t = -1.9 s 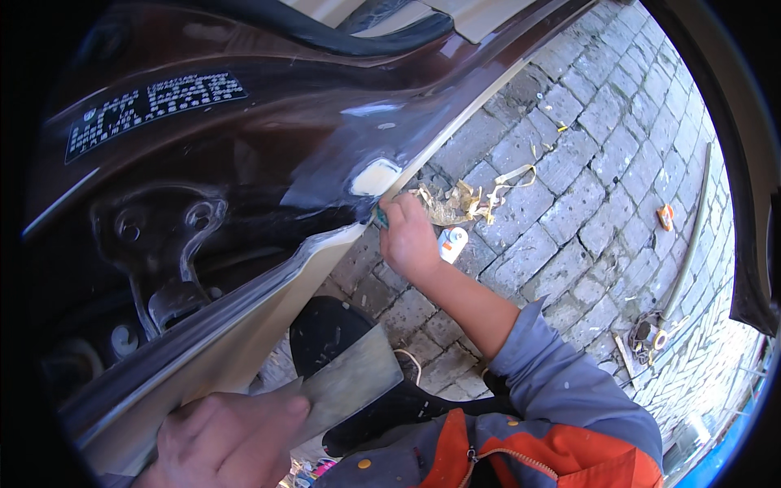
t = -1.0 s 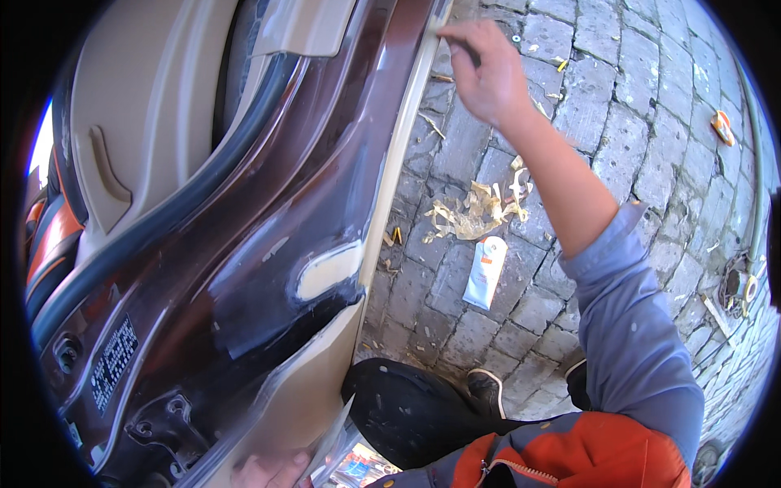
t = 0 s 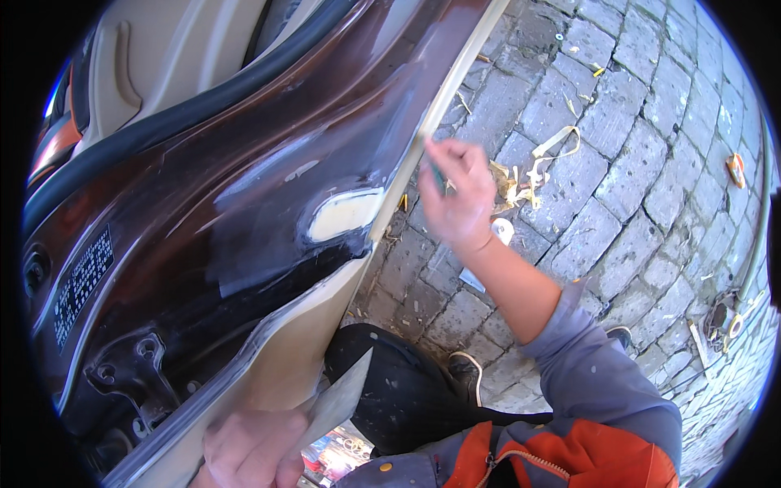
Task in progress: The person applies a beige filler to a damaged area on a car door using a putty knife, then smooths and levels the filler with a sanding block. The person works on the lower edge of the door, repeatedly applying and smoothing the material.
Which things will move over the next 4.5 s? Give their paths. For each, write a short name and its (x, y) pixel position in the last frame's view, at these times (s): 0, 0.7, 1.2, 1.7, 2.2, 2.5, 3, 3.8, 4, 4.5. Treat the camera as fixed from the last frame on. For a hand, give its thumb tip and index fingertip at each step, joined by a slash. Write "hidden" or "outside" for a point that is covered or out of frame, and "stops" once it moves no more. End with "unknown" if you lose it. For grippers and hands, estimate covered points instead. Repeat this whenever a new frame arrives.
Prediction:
small teal rubber spreader: (438, 177) (466, 147) (488, 125) (449, 200) (452, 192) (483, 80) (396, 222) (471, 148) (431, 207) (473, 118)
flat metal putty knives with beige filler: (334, 403) (342, 407) (338, 403) (335, 405) (337, 401) (345, 401) (352, 408) (345, 407) (343, 403) (338, 401)
right hand: (430, 172)/(426, 148) (430, 183)/(413, 161) (470, 125)/(462, 104) (439, 182)/(428, 166) (441, 171)/(433, 153) (476, 85)/(465, 66) (404, 229)/(394, 207) (458, 147)/(458, 127) (423, 199)/(411, 184) (457, 119)/(457, 103)

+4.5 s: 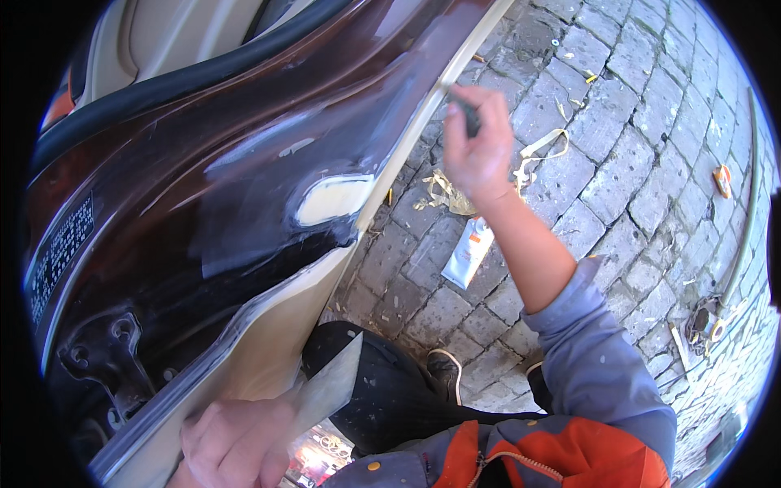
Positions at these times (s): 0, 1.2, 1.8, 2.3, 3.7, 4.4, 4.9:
small teal rubber spreader: (466, 113) (460, 162) (394, 272) (380, 281) (375, 483) outside hidden
flat metal putty knives with beige filler: (323, 393) (323, 392) (319, 392) (318, 393) (318, 446) (308, 471) (522, 482)
left hand: (267, 434)/(278, 408) (269, 434)/(277, 406) (268, 432)/(277, 406) (266, 433)/(276, 404) (311, 455)/(318, 438) (287, 471)/(297, 454) outside/(543, 442)
right hand: (451, 113)/(452, 97) (441, 166)/(434, 146) (386, 277)/(374, 270) (373, 289)/(365, 279) (409, 472)/outside outside unknown

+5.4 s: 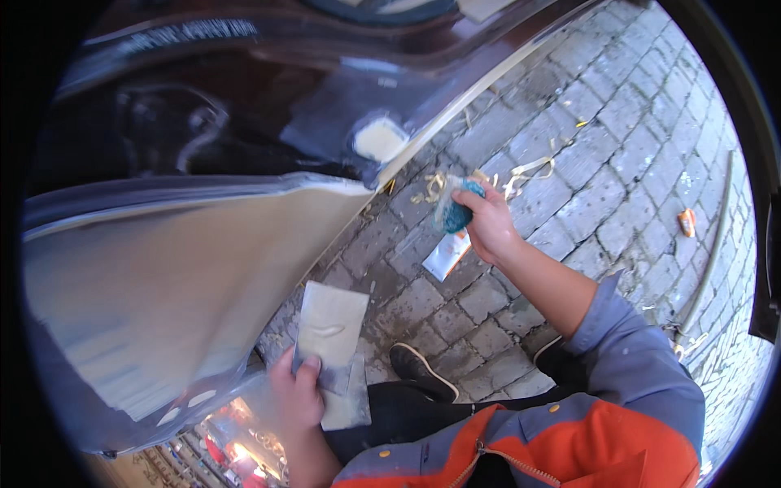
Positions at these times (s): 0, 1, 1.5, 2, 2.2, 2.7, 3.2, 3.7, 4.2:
small teal rubber spreader: (456, 205) (404, 182) (372, 213) (338, 252) (325, 269) (299, 299) (284, 317) (386, 228) (409, 176)
flat metal putty knives with beige filler: (330, 351) (315, 411) (311, 425) (310, 417) (303, 417) (295, 420) (298, 425) (297, 413) (304, 395)
left hand: (312, 363)/(317, 346) (309, 414)/(309, 407) (302, 437)/(304, 424) (299, 419)/(303, 420) (294, 421)/(294, 420) (286, 425)/(288, 423) (288, 429)/(293, 432) (290, 418)/(289, 409) (296, 399)/(302, 401)
right hand: (453, 196)/(451, 185) (401, 179)/(401, 169) (370, 214)/(367, 206) (337, 253)/(332, 247) (325, 267)/(319, 262) (300, 297)/(294, 292) (288, 316)/(279, 313) (384, 225)/(387, 216) (403, 176)/(409, 165)

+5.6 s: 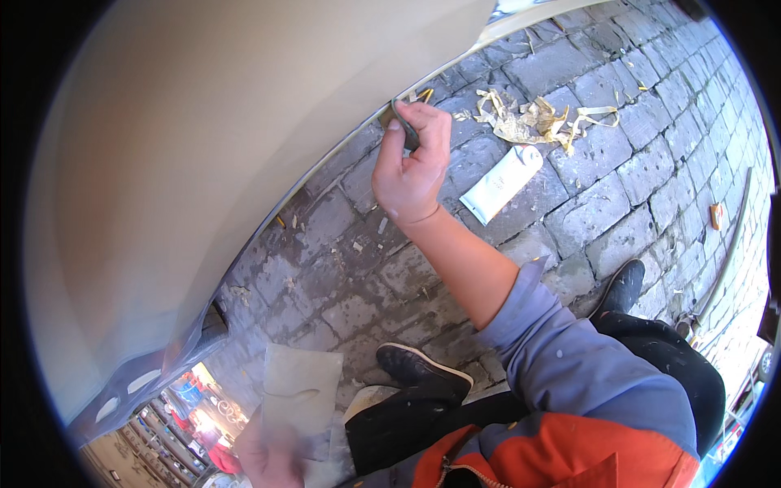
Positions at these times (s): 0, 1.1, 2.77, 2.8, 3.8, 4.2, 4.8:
small teal rubber spreader: (404, 126) (526, 81) (449, 135) (470, 117) (417, 147) (470, 89) (364, 167)
flat metal putty knives with beige filler: (300, 406) (310, 399) (316, 397) (316, 397) (318, 396) (318, 398) (315, 408)
left hand: (288, 422)/(284, 405) (292, 413)/(300, 418) (297, 414)/(300, 395) (297, 415)/(300, 395) (298, 415)/(305, 401) (297, 423)/(294, 392) (294, 435)/(292, 407)
right hand: (401, 126)/(401, 107) (514, 81)/(513, 60) (427, 133)/(426, 111) (448, 116)/(449, 98) (403, 138)/(401, 118) (465, 83)/(470, 67) (352, 164)/(350, 143)

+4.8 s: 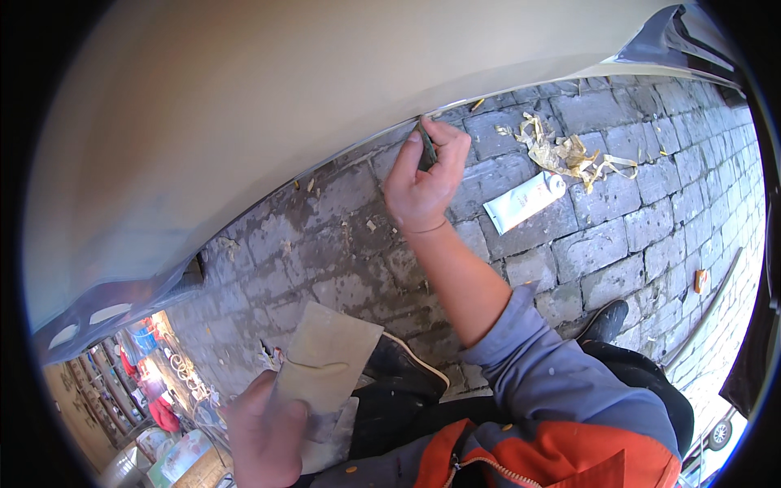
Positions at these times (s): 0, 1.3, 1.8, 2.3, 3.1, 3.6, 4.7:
small teal rubber spreader: (426, 145) (448, 143) (319, 190) (367, 195) (338, 184) (348, 269) (563, 142)
flat metal putty knives with beige filler: (321, 378) (296, 387) (292, 394) (294, 398) (290, 394) (259, 366) (324, 349)
left hand: (293, 405)/(292, 374) (271, 415)/(268, 381) (271, 421)/(268, 390) (273, 425)/(269, 391) (268, 422)/(267, 388) (248, 392)/(249, 367) (308, 371)/(305, 347)
right hand: (413, 139)/(423, 119) (434, 139)/(438, 115) (320, 196)/(316, 171) (354, 191)/(354, 176) (331, 181)/(329, 164) (347, 266)/(342, 244) (551, 143)/(549, 128)

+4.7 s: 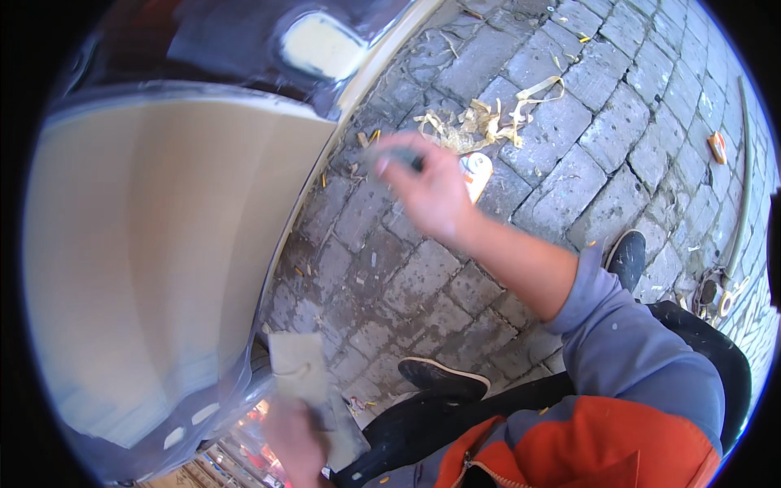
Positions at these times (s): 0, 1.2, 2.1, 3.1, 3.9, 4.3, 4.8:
small teal rubber spreader: (397, 159) (346, 157) (281, 293) (422, 106) (386, 125) (424, 40) (375, 123)
flat metal putty knives with beige filler: (307, 390) (313, 410) (303, 436) (307, 409) (318, 394) stops
left hand: (297, 405)/(297, 392) (306, 417)/(307, 408) (290, 451)/(282, 434) (296, 416)/(298, 404) (300, 404)/(303, 387) stops
right hand: (381, 172)/(374, 159) (350, 164)/(339, 150) (287, 291)/(275, 288) (413, 100)/(417, 90) (382, 118)/(372, 100) (419, 45)/(411, 31) (373, 125)/(360, 107)

